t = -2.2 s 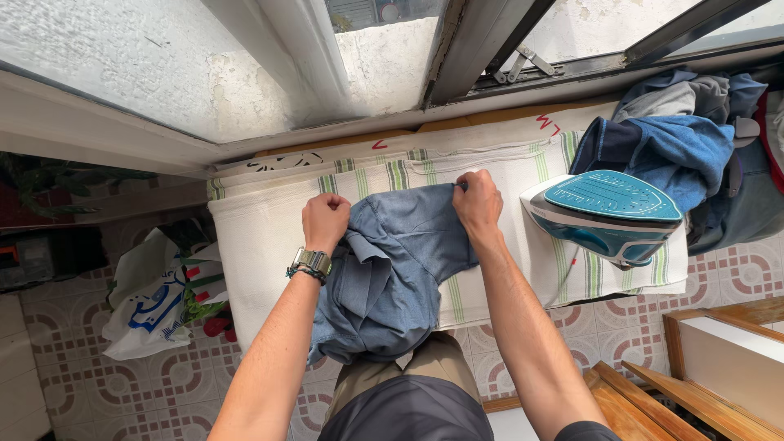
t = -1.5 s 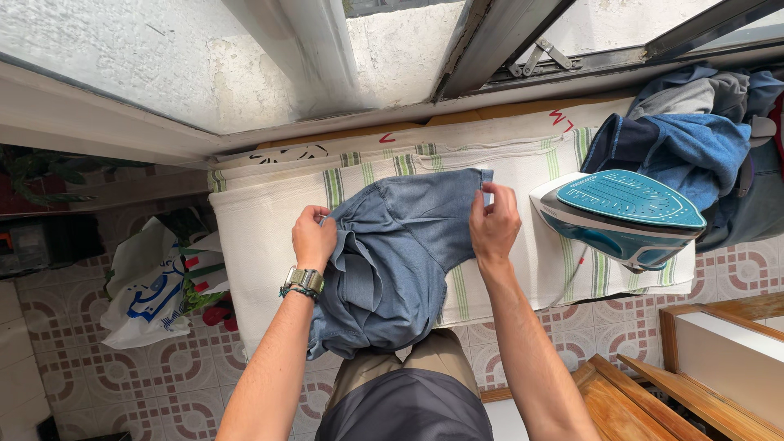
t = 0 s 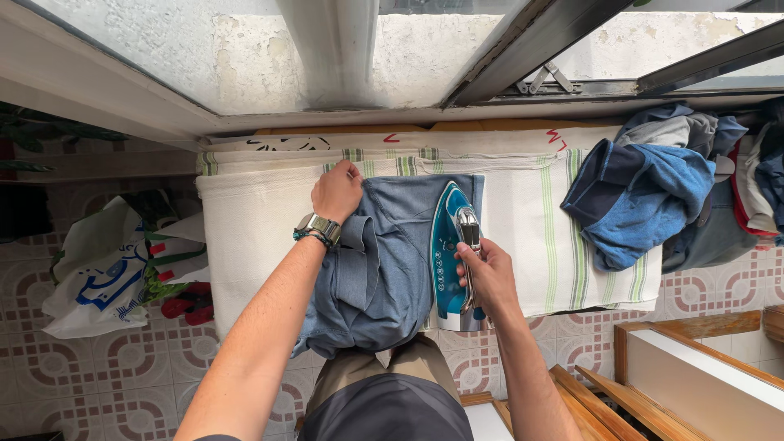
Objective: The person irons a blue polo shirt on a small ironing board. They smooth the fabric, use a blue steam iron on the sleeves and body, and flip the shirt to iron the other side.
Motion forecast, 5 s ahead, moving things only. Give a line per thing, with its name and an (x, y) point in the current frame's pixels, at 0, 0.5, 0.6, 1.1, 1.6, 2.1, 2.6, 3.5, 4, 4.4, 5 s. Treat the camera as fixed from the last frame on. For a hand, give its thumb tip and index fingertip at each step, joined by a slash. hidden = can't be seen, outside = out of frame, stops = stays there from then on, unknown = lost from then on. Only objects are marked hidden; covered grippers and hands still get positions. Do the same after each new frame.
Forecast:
blue steam iron: (456, 257) (450, 257) (450, 269) (457, 273) (453, 278) (451, 287) (439, 260) (427, 237) (436, 242) (409, 213) (458, 313)
left hand: (359, 177)/(355, 175) (370, 187)/(363, 188) (374, 198)/(364, 188) (368, 184)/(363, 184) (370, 181)/(363, 181) (381, 184)/(373, 183) (357, 196)/(358, 182) (360, 176)/(353, 177) (331, 197)/(330, 192) (328, 190)/(328, 188) (336, 185)/(333, 187)
right hand: (459, 245)/(458, 250) (458, 246)/(454, 249) (455, 256)/(453, 257) (459, 263)/(457, 263) (450, 278)/(449, 278) (453, 281)/(451, 285) (431, 256)/(431, 260) (422, 235)/(421, 232) (432, 239)/(434, 240) (404, 211)/(412, 218) (460, 313)/(457, 312)

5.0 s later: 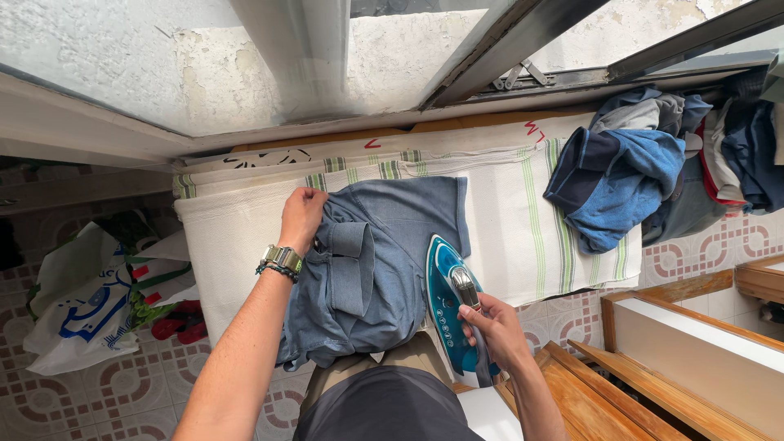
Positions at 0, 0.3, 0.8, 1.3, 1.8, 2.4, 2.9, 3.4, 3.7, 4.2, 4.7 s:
blue steam iron: (458, 309) (434, 278) (441, 284) (448, 295) (453, 289) (450, 277) (442, 234) (439, 247) (446, 259) (418, 230) (409, 223)
grey-blue polo shirt: (368, 269) (361, 270) (370, 271) (387, 266) (389, 261) (385, 260) (383, 261) (375, 272) (372, 269) (366, 274) (364, 277)
left hand: (324, 194)/(321, 195) (321, 198)/(320, 202) (360, 177)/(357, 171) (452, 154)/(462, 147) (456, 160)/(463, 149) (445, 164)/(460, 153) (438, 144)/(446, 137) (344, 231)/(325, 198) (327, 215)/(320, 186) (342, 206)/(330, 200) (336, 201)/(332, 205)
right hand: (460, 309)/(458, 308) (437, 269)/(435, 272) (442, 280)/(440, 283) (447, 294)/(444, 295) (450, 287)/(446, 291) (448, 277)/(444, 282) (440, 221)/(435, 228) (439, 231)/(437, 237) (444, 253)/(443, 253) (411, 223)/(412, 223) (403, 217)/(409, 220)

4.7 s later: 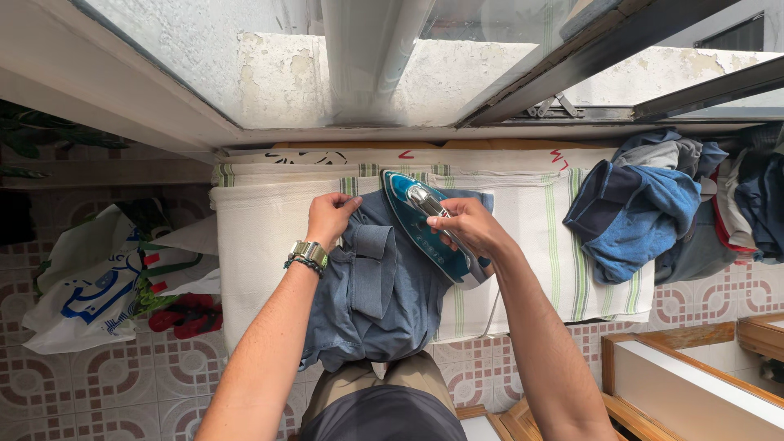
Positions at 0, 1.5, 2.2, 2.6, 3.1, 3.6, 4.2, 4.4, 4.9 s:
blue steam iron: (434, 228) (444, 249) (458, 246) (465, 254) (425, 228) (456, 271) (456, 245) (455, 248) (453, 273)
left hand: (360, 200)/(355, 204) (354, 195)/(350, 199) (354, 192)/(351, 196) (355, 193)/(352, 198) (352, 203)/(344, 191) (351, 203)/(341, 192) (348, 202)/(340, 191) (351, 203)/(343, 193) (353, 201)/(352, 197)
right hand: (428, 221)/(433, 225) (438, 247)/(445, 253) (465, 232)/(462, 238) (476, 239)/(472, 245) (418, 223)/(425, 226) (457, 260)/(456, 260) (472, 223)/(470, 228) (475, 226)/(471, 234) (466, 258)/(463, 263)

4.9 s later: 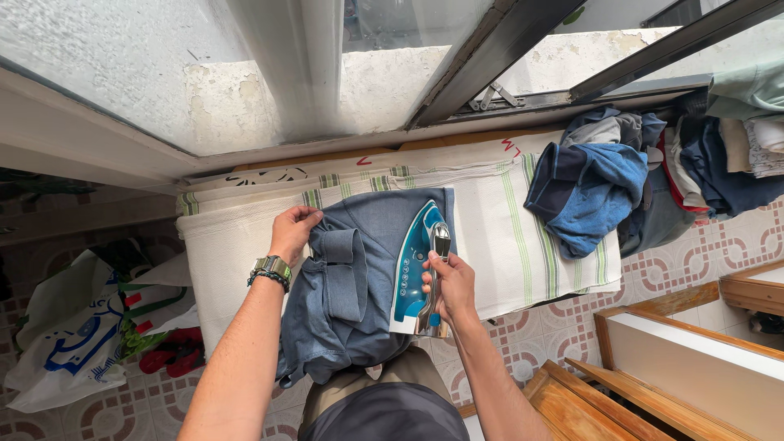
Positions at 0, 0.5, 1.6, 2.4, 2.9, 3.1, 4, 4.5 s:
blue steam iron: (423, 269) (468, 267) (401, 236) (409, 248) (412, 251) (421, 263) (478, 295) (438, 305)
right hand: (432, 254)/(430, 259) (480, 255)/(475, 258) (394, 228)/(401, 232) (403, 244)/(412, 247) (407, 243)/(410, 247) (419, 248)/(420, 251) (496, 282)/(491, 285) (439, 297)/(439, 299)

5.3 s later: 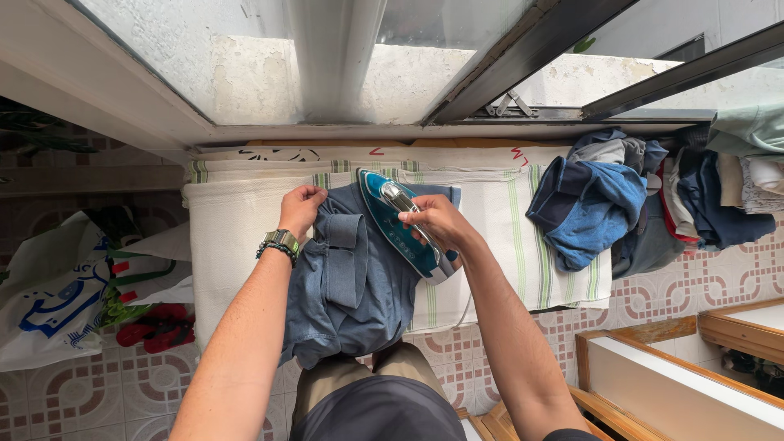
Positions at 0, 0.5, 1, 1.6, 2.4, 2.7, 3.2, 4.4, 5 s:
blue steam iron: (405, 225) (421, 240) (398, 226) (428, 238) (402, 234) (409, 236) (431, 269) (402, 230) (462, 291)
right hand: (400, 218)/(407, 224) (415, 233)/(417, 235) (391, 218)/(396, 222) (439, 216)/(437, 224) (397, 227)/(402, 230) (402, 222)/(406, 228) (432, 253)/(431, 256) (393, 217)/(398, 221) (469, 283)/(468, 288)

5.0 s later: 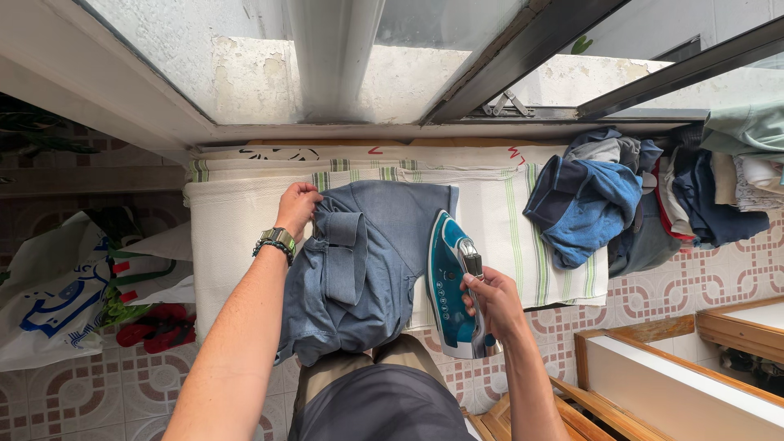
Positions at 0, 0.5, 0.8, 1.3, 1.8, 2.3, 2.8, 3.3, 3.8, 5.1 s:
blue steam iron: (458, 284) (430, 291) (422, 253) (426, 250) (395, 220) (411, 231) (413, 237) (405, 233) (419, 234) (539, 227)
grey-blue polo shirt: (358, 267) (351, 268) (351, 271) (353, 268) (352, 269) (352, 267) (353, 270) (348, 267) (348, 269) (365, 287)
left hand: (320, 198)/(315, 189) (313, 194)/(312, 186) (313, 196)/(312, 188) (315, 196)/(314, 188) (314, 196)/(311, 189) (315, 195)/(312, 189) (316, 195)/(311, 188) (310, 193)/(307, 187) (312, 196)/(308, 189) (366, 320)/(340, 300)
right hand: (465, 276)/(465, 281) (433, 279)/(432, 283) (433, 231)/(431, 239) (424, 240)/(426, 244) (387, 211)/(391, 214) (406, 225)/(408, 226) (408, 232)/(414, 234) (402, 221)/(404, 228) (430, 211)/(428, 219) (520, 251)/(534, 242)

